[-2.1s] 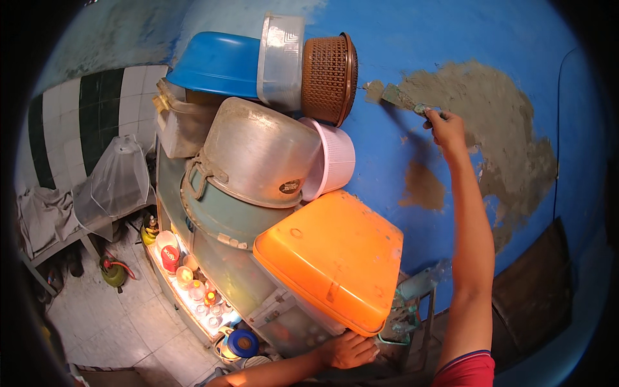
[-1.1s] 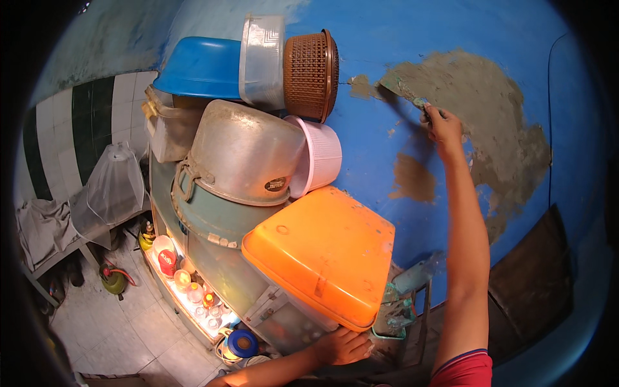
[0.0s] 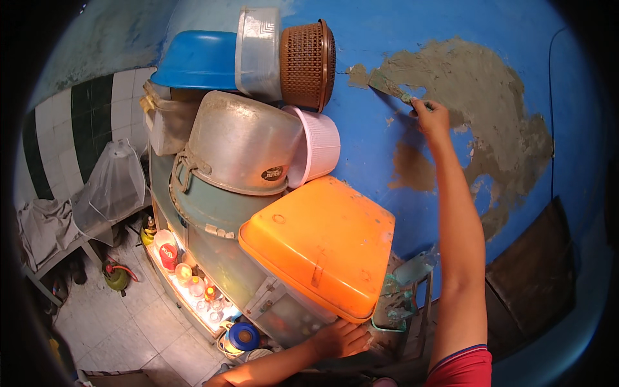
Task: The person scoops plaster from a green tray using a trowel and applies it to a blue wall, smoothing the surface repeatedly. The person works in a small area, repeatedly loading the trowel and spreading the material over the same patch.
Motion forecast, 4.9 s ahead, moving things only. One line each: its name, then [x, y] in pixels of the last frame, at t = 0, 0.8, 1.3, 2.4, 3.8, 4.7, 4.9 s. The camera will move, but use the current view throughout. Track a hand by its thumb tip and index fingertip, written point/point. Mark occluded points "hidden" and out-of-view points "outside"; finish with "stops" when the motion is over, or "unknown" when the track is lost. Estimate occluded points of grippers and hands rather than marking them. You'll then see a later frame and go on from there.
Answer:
plaster-stained metal trowel with dark handle: [398, 93] [397, 95] [422, 95] [454, 126] [470, 214] [428, 300] [429, 299]
left hand: [368, 347]/[368, 335] [369, 347]/[371, 336] [367, 346]/[367, 333] [368, 345]/[367, 333] [357, 339]/[359, 330] [353, 332]/[356, 328] [355, 332]/[358, 328]
right hand: [413, 99]/[412, 107] [415, 95]/[420, 106] [440, 99]/[441, 109] [466, 130]/[465, 141] [480, 239]/[473, 240] [430, 321]/[429, 316] [430, 321]/[428, 317]

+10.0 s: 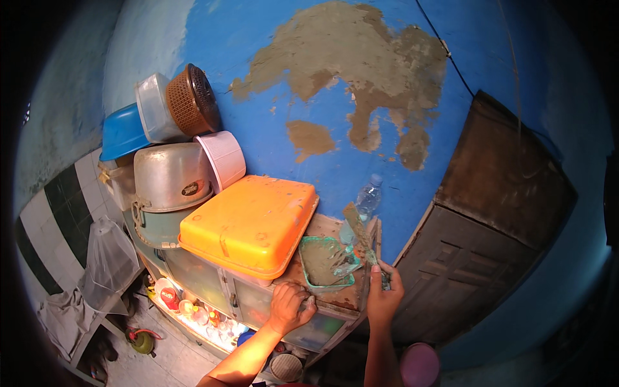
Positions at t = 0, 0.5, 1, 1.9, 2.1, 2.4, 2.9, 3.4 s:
plaster-stained metal trowel with dark handle: [367, 248] [367, 247] [373, 251] [368, 277] [362, 277] [352, 277] [346, 274] [341, 262]
right hand: [376, 267]/[378, 263] [378, 265]/[379, 261] [386, 269]/[387, 260] [391, 292]/[392, 280] [384, 291]/[383, 280] [372, 290]/[372, 276] [362, 286]/[365, 275] [350, 275]/[354, 262]

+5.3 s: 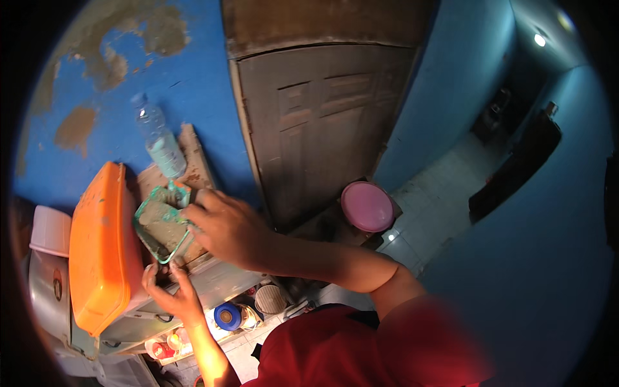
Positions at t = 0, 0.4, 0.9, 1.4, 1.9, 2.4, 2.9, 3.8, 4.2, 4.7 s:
plaster-stained metal trowel with dark handle: [174, 216] [183, 205] [177, 205] [184, 198] [182, 186] [80, 150] hidden hidden hidden hidden
left hand: [174, 261]/[157, 260] [166, 261]/[151, 260] [172, 260]/[157, 261] [192, 256]/[171, 259] [199, 251]/[179, 251] [207, 246]/[193, 242] [209, 247]/[192, 245] [214, 245]/[198, 241] stops
right hand: [201, 228]/[193, 213] [204, 223]/[201, 212] [200, 221]/[191, 205] [211, 210]/[203, 196] [210, 193]/[202, 181] [95, 147]/[93, 133] [34, 146]/[37, 139] unknown

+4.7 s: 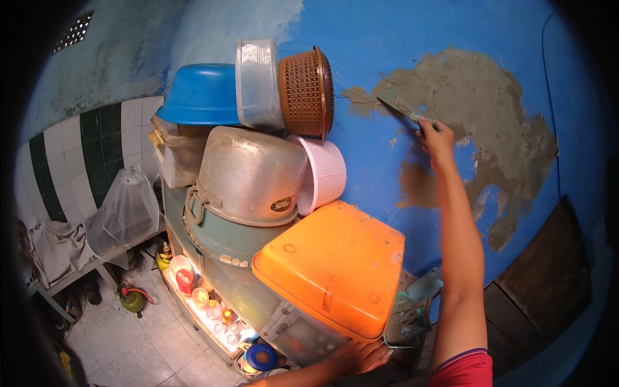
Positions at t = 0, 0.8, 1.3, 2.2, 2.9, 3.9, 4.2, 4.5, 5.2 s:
plaster-stained metal trowel with dark handle: [407, 111] [403, 110] [392, 105] [412, 92] [393, 113] [455, 107] [427, 91] [440, 96] [451, 114]
right hand: [419, 117]/[419, 124] [418, 114]/[418, 121] [405, 105]/[410, 113] [428, 95]/[431, 105] [410, 114]/[414, 121] [472, 108]/[474, 117] [447, 93]/[449, 102] [458, 98]/[459, 105] [469, 119]/[470, 127]

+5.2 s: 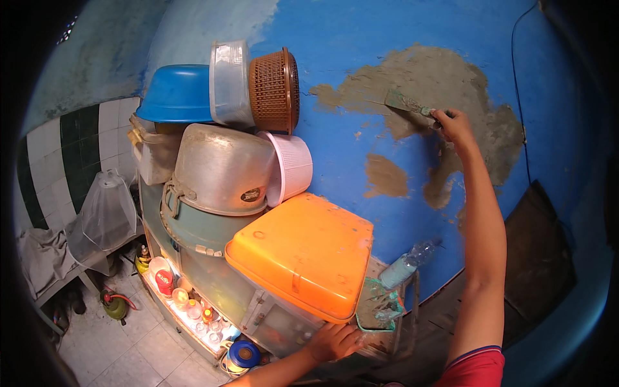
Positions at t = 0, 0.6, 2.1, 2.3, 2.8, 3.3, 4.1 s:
plaster-stained metal trowel with dark handle: [416, 107] [426, 109] [426, 90] [431, 107] [406, 115] [397, 115] [431, 139]
right hand: [434, 111]/[435, 119] [440, 117]/[440, 125] [441, 99]/[438, 106] [444, 115]/[443, 124] [421, 121]/[421, 127] [415, 121]/[414, 127] [447, 146]/[444, 151]

